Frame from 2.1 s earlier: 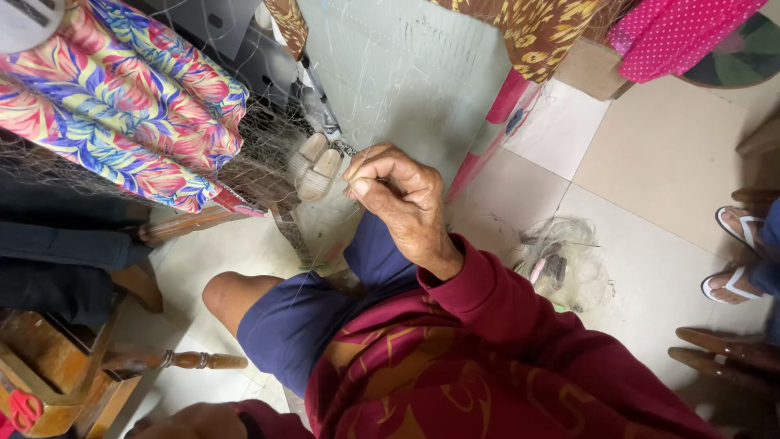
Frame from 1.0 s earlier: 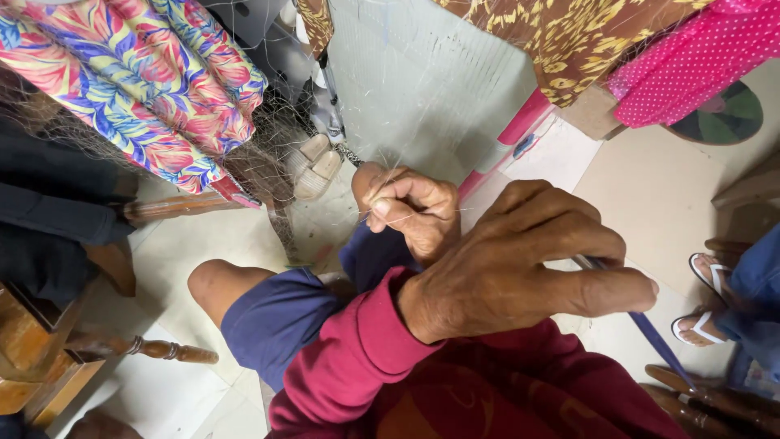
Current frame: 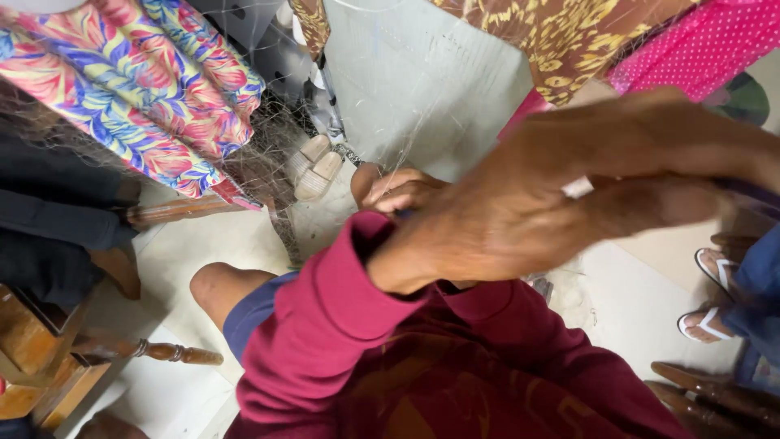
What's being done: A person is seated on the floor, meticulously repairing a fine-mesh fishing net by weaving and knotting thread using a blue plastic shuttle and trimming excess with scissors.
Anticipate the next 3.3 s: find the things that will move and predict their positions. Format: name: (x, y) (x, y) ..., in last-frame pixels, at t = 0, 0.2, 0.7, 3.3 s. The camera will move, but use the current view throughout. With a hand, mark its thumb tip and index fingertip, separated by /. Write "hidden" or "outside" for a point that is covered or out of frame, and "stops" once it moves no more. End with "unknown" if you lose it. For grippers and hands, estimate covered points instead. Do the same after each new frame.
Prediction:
blue plastic netting shuttle: (750, 195) (739, 316) (731, 286) (584, 361)
fine-mesh fishing net: (283, 140) (279, 136) (283, 137) (308, 130)
left hand: (641, 271)/(688, 248) (684, 303)/(738, 284) (683, 280)/(722, 256) (569, 354)/(577, 327)
right hand: (392, 213)/(384, 208) (373, 219)/(378, 211) (407, 207)/(392, 213) (405, 212)/(398, 212)

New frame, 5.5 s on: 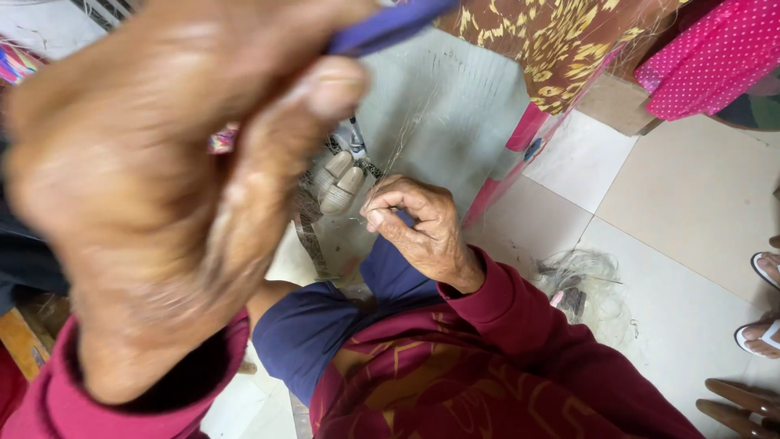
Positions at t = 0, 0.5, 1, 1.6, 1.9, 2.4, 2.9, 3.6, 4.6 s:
blue plastic netting shuttle: hidden hidden (162, 60) (488, 320) (441, 354) (567, 276) (462, 279) (392, 285) (365, 290)
fine-mesh fishing net: (396, 134) (296, 151) (293, 151) (290, 154) (291, 153) (286, 161) (286, 159) (312, 144) (311, 142)
right hand: (373, 217)/(370, 217) (365, 217)/(364, 221) (370, 216)/(368, 216) (386, 222)/(381, 225) (389, 218)/(386, 218) (390, 225)/(370, 220) (401, 223)/(395, 231) (404, 220)/(401, 223) (393, 228)/(391, 230)

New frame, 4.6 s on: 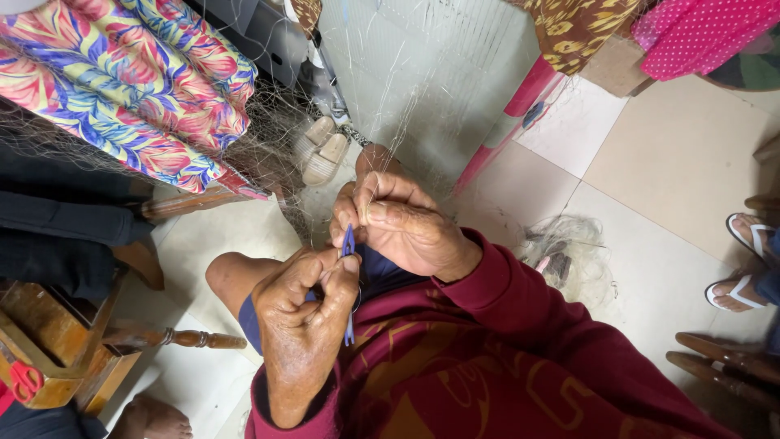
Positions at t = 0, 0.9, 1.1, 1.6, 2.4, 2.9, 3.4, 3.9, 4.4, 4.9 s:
blue plastic netting shuttle: (349, 283) (344, 280) (344, 276) (338, 254) (341, 243) (349, 241) (346, 249) (310, 254) (286, 276) (307, 343)
fine-mesh fishing net: (278, 124) (270, 134) (268, 134) (270, 133) (272, 131) (271, 135) (267, 137) (265, 137) (268, 133) (274, 129)
left hand: (352, 267)/(356, 262) (347, 263)/(352, 259) (350, 264)/(352, 260) (345, 260)/(341, 248) (348, 250)/(328, 248) (355, 252)/(338, 222) (359, 258)/(333, 224) (326, 258)/(316, 248) (299, 263)/(305, 254) (284, 435)/(287, 418)
right hand: (375, 215)/(373, 218) (375, 222)/(372, 222) (375, 223)/(370, 221) (373, 223)/(367, 225) (367, 232)/(370, 226) (360, 241)/(361, 234) (359, 251)/(359, 243) (358, 241)/(358, 236) (358, 233)/(358, 225) (358, 219)/(362, 217)

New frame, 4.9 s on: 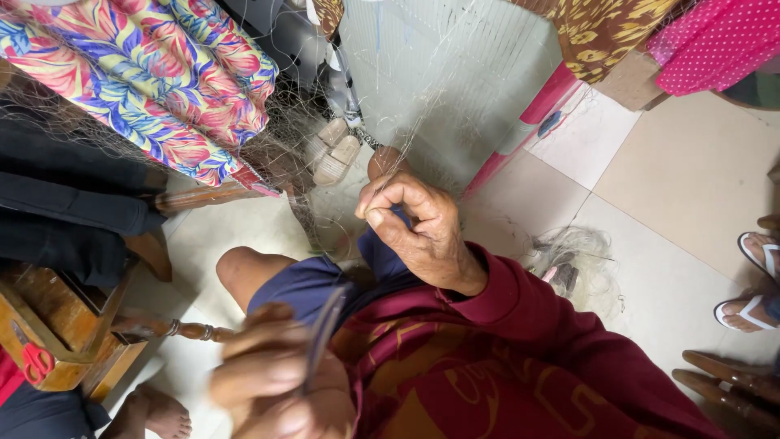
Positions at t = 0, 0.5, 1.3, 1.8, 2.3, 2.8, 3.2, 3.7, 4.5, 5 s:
blue plastic netting shuttle: (322, 335) (333, 300) (362, 300) (349, 355) (366, 319) (375, 303) (365, 300) (360, 298) (352, 299) (347, 301)
left hand: (299, 425)/(301, 408) (306, 293)/(316, 280) (380, 300)/(375, 286) (375, 337)/(364, 333) (389, 302)/(384, 292) (397, 289)/(391, 281) (386, 285)/(379, 279) (377, 283)/(374, 280) (369, 282)/(367, 282) (364, 284)/(361, 281)
right hand: (371, 217)/(375, 215) (372, 222)/(373, 219) (376, 225)/(379, 222) (374, 230)/(376, 229) (380, 235)/(381, 235) (381, 231)/(382, 231) (384, 224)/(388, 222) (390, 212)/(387, 211) (392, 206)/(391, 201) (394, 202)/(395, 198)

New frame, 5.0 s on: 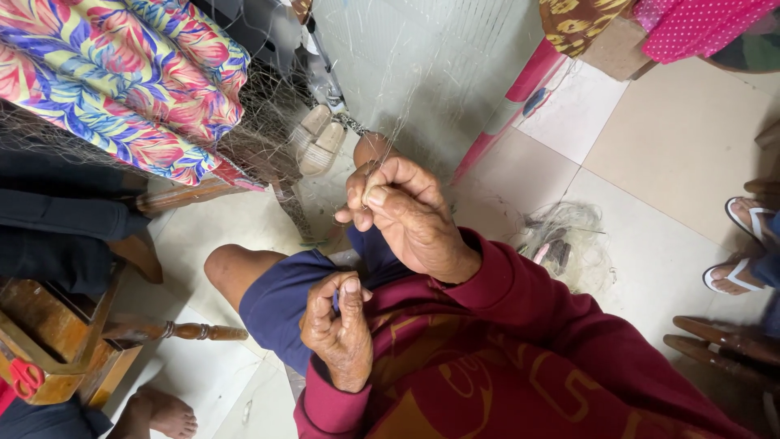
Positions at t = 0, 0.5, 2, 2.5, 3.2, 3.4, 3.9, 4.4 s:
blue plastic netting shuttle: (336, 300) (329, 302) (285, 305) (347, 305) (363, 282) (354, 287) (358, 307) (413, 273)
left hand: (353, 282)/(350, 279) (346, 281)/(347, 281) (299, 292)/(291, 267) (367, 292)/(362, 273) (374, 286)/(381, 268) (365, 290)/(375, 272) (349, 311)/(364, 281) (295, 257)/(291, 226)
right hand: (375, 198)/(375, 194) (380, 196)/(379, 194) (377, 186)/(373, 181) (369, 181)/(363, 178) (382, 169)/(378, 115) (420, 193)/(416, 116) (365, 330)/(371, 272) (409, 282)/(398, 268)

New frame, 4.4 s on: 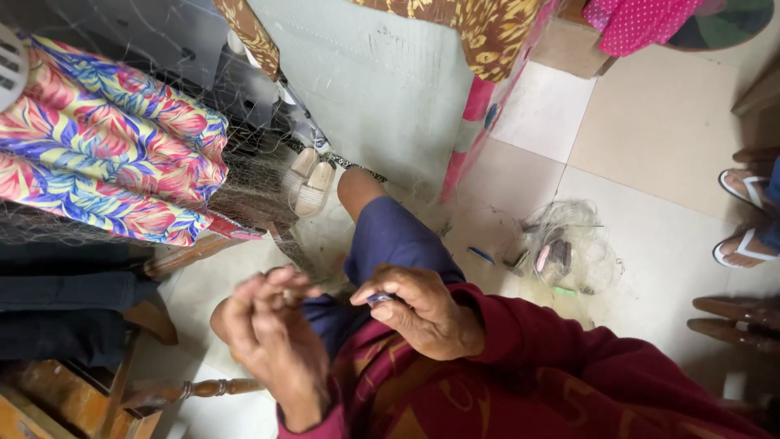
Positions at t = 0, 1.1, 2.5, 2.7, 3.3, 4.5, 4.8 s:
blue plastic netting shuttle: (379, 299) (407, 321) (206, 155) (207, 148) (220, 154) (246, 267) (263, 352)
fine-mesh fishing net: (256, 165) (241, 162) (198, 211) (202, 211) (204, 208) (202, 207) (213, 197)
left hand: (266, 305)/(258, 277) (306, 145)/(316, 140) (245, 253)/(240, 255) (248, 256)/(242, 260) (254, 258)/(249, 258) (265, 257)/(263, 245) (268, 247)/(279, 248)
right hand: (376, 308)/(364, 297) (400, 330)/(388, 322) (195, 196)/(213, 206) (203, 202)/(229, 208) (219, 195)/(239, 200) (236, 252)/(222, 260) (257, 380)/(252, 394)

